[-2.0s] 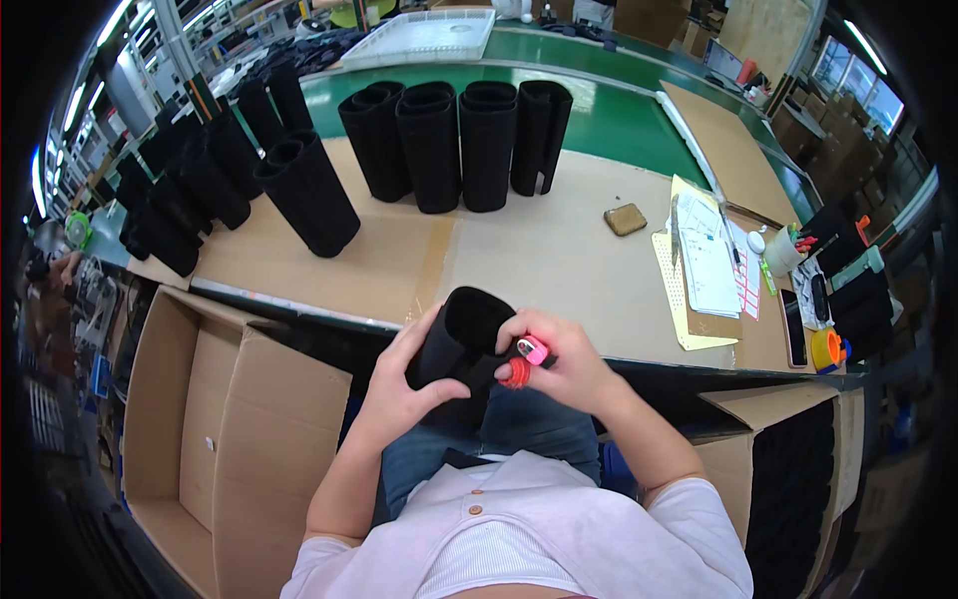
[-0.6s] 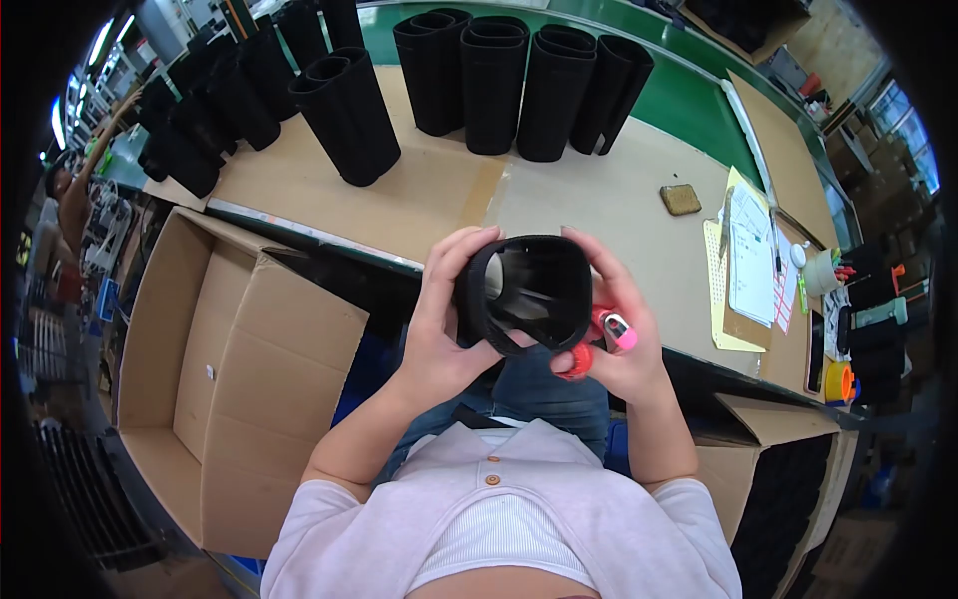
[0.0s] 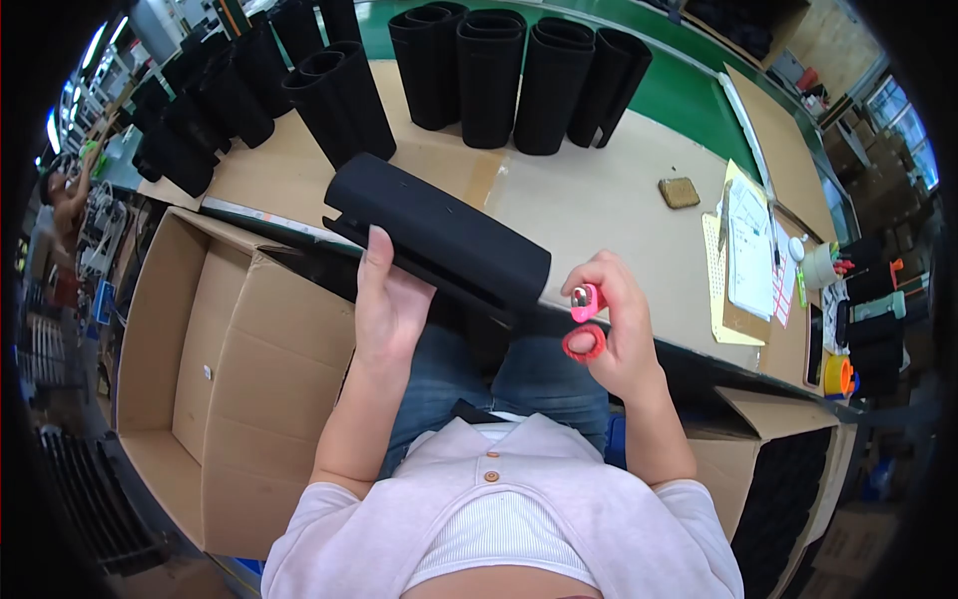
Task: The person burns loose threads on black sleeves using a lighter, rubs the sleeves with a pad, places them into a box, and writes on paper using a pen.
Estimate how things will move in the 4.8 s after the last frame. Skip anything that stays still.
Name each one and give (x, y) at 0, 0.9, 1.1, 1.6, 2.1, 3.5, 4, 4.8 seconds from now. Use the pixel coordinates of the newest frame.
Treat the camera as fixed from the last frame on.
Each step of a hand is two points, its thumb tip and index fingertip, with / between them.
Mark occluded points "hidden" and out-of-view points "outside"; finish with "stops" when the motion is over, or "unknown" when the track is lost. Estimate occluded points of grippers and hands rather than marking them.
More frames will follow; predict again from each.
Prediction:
black mesh sleeve: (439, 237) (515, 259) (511, 261) (490, 248) (464, 291) (463, 291) (465, 291) (469, 222)
pink lighter: (584, 301) (580, 334) (572, 336) (595, 339) (606, 323) (611, 318) (610, 322) (590, 273)
left hand: (377, 233)/(406, 207) (527, 301)/(497, 221) unknown
right hand: (540, 327)/(548, 279) (519, 356)/(551, 238) (509, 356)/(546, 238) (528, 333)/(538, 299) (557, 350)/(542, 333) (563, 343)/(537, 327) (563, 349)/(539, 341) (575, 273)/(562, 252)

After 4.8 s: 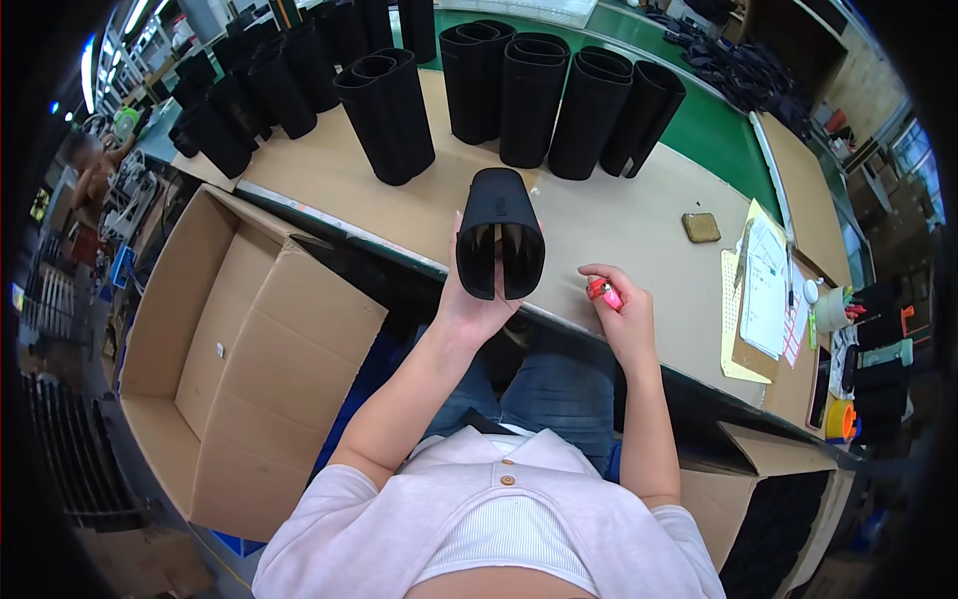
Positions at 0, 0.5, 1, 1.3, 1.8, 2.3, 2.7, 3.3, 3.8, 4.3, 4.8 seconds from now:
black mesh sleeve: (500, 235) (490, 236) (135, 451) (168, 552) hidden hidden hidden hidden hidden hidden hidden
pink lighter: (609, 297) (611, 297) (622, 281) (621, 287) (629, 313) (807, 376) (792, 293) (797, 329) (786, 331) stops
pen: (790, 280) (790, 280) (790, 280) (790, 280) (790, 280) (790, 280) (791, 269) (814, 322) (806, 324) stops
left hand: (480, 229)/(523, 215) (461, 232)/(503, 219) (125, 475)/(127, 443) (112, 459)/(111, 424) outside/(404, 590) (520, 520)/(589, 517) (627, 437)/(686, 427) (664, 416)/(720, 402) (703, 410)/(754, 389) (589, 415)/(674, 391) (660, 387)/(734, 350)
right hand: (595, 295)/(585, 274) (592, 298)/(583, 275) (613, 286)/(597, 269) (600, 286)/(593, 273) (603, 309)/(594, 297) (794, 373)/(792, 356) (790, 305)/(792, 298) (784, 316)/(785, 314) (773, 321)/(777, 318) stops

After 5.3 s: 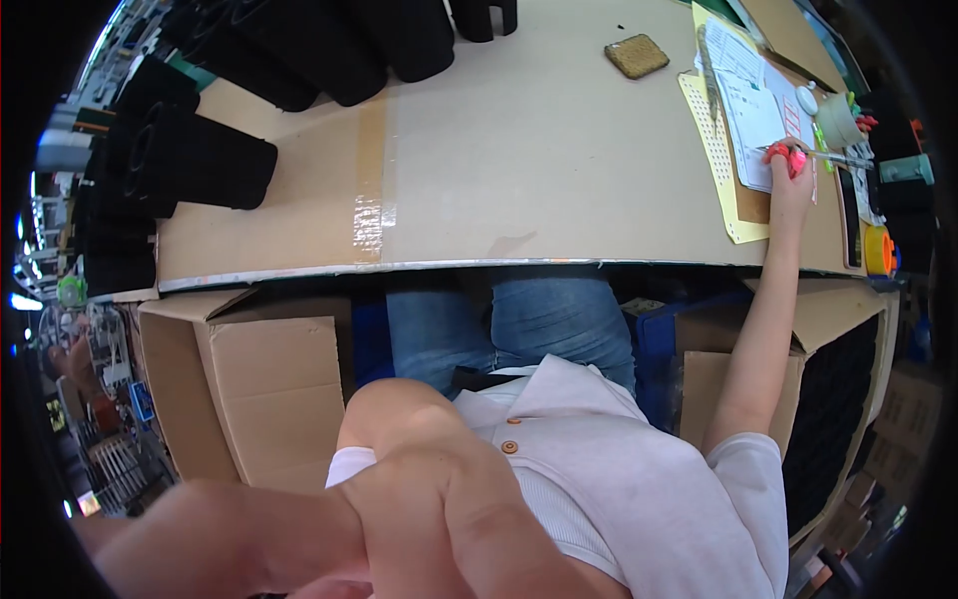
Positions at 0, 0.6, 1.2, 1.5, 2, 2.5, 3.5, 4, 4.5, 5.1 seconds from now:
pink lighter: (796, 160) (798, 161) (794, 160) (796, 161) (803, 167) (789, 164) (825, 140) outside outside outside
pen: (823, 156) (823, 156) (822, 155) (824, 157) (833, 168) (820, 158) (791, 134) stops
left hand: (764, 561)/(907, 363) (118, 427)/(79, 227) (397, 226)/(406, 131) outside (367, 561)/(397, 575) (518, 558)/(560, 561) (254, 555)/(282, 570) (160, 391)/(192, 424) (326, 236)/(332, 256) (313, 224)/(312, 191)
right hand: (774, 154)/(778, 140) (773, 155)/(777, 142) (773, 155)/(778, 142) (774, 153)/(779, 138) (781, 157)/(790, 145) (770, 155)/(779, 147) (817, 149)/(824, 141) outside outside outside

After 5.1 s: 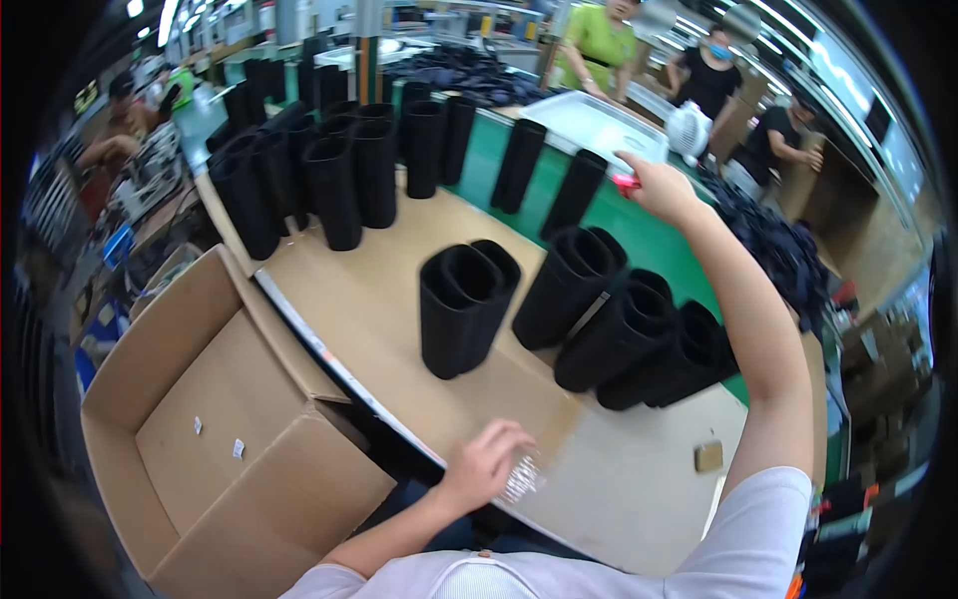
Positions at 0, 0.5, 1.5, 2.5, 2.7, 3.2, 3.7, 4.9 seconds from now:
pink lighter: (624, 181) (737, 165) (598, 562) (600, 533) (600, 533) (595, 534) (596, 535) (594, 575)
black mesh sleeve: (576, 192) (648, 117) (516, 579) (534, 535) (532, 535) (529, 538) (528, 538) (510, 538)
left hand: (499, 454)/(526, 440) (513, 448)/(523, 436) (545, 581)/(557, 517) (565, 534)/(556, 483) (560, 533)/(552, 483) (568, 544)/(559, 491) (558, 540)/(550, 488) (531, 572)/(577, 545)
right hand: (630, 187)/(623, 167) (727, 166)/(725, 144) (571, 569)/(564, 559) (579, 528)/(574, 503) (578, 529)/(572, 506) (578, 534)/(572, 509) (577, 533)/(570, 508) (571, 585)/(592, 568)

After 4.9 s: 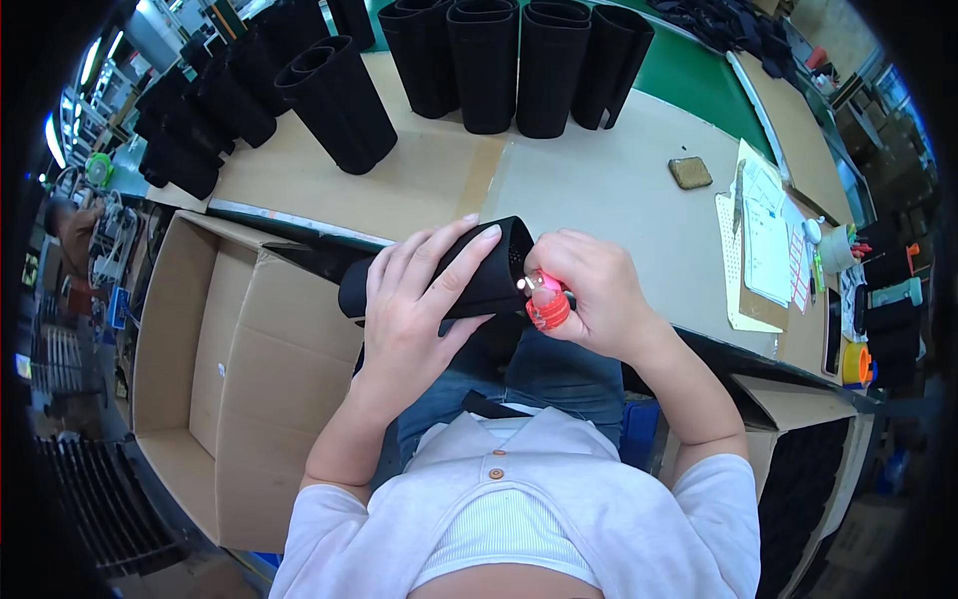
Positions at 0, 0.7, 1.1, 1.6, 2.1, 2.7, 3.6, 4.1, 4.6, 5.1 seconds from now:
pink lighter: (545, 283) (551, 291) (552, 295) (608, 226) (584, 275) (582, 293) (556, 289) (607, 304) (583, 254) (548, 277)
black mesh sleeve: (442, 274) (444, 267) (449, 266) (492, 309) (439, 249) (504, 288) (464, 276) (516, 258) (440, 206) (418, 208)
left hand: (480, 311)/(491, 234) (471, 306)/(498, 232) (472, 304)/(498, 234) (488, 280)/(475, 233) (335, 244)/(414, 186) (522, 330)/(492, 232) (493, 309)/(513, 244) (524, 286)/(481, 192) (404, 215)/(416, 195) (397, 242)/(392, 204)
right hand: (513, 298)/(543, 278) (534, 305)/(542, 279) (539, 309)/(550, 282) (574, 235)/(552, 231) (557, 299)/(549, 311) (561, 307)/(553, 287) (534, 301)/(556, 270) (543, 323)/(552, 211) (551, 290)/(550, 242) (529, 296)/(548, 274)

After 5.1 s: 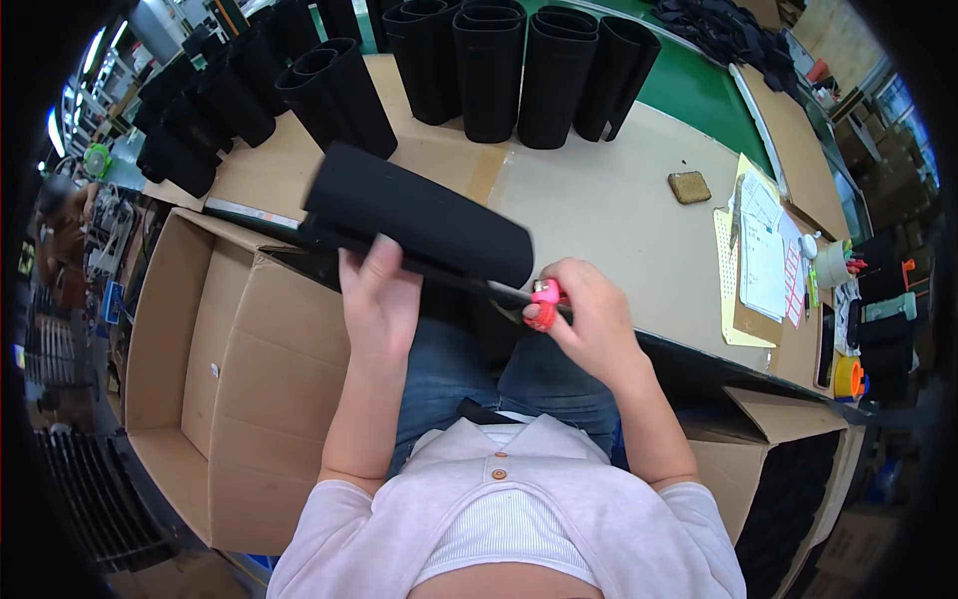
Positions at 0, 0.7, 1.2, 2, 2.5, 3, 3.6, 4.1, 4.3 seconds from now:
pink lighter: (546, 292) (595, 292) (596, 339) (617, 213) (432, 164) (517, 236) (589, 350) (552, 297) (541, 307)
black mesh sleeve: (419, 222) (495, 289) (494, 282) (499, 178) (386, 118) stops
black mesh sleeve: (238, 103) (238, 103) (238, 103) (238, 103) (238, 103) (223, 133) (467, 344) (444, 284) (438, 282)
left hand: (397, 254)/(392, 214) (483, 329)/(506, 233) (471, 299)/(508, 227) (464, 206)/(452, 161) (220, 105)/(203, 94) (218, 133)/(198, 126) (436, 382)/(466, 283) (468, 326)/(485, 254) (459, 320)/(481, 252)
right hand: (527, 311)/(546, 289) (578, 295)/(601, 263) (580, 311)/(567, 283) (569, 211)/(571, 137) (396, 186)/(412, 122) (485, 244)/(470, 190) (513, 369)/(511, 332) (521, 314)/(540, 280) (518, 316)/(536, 289)

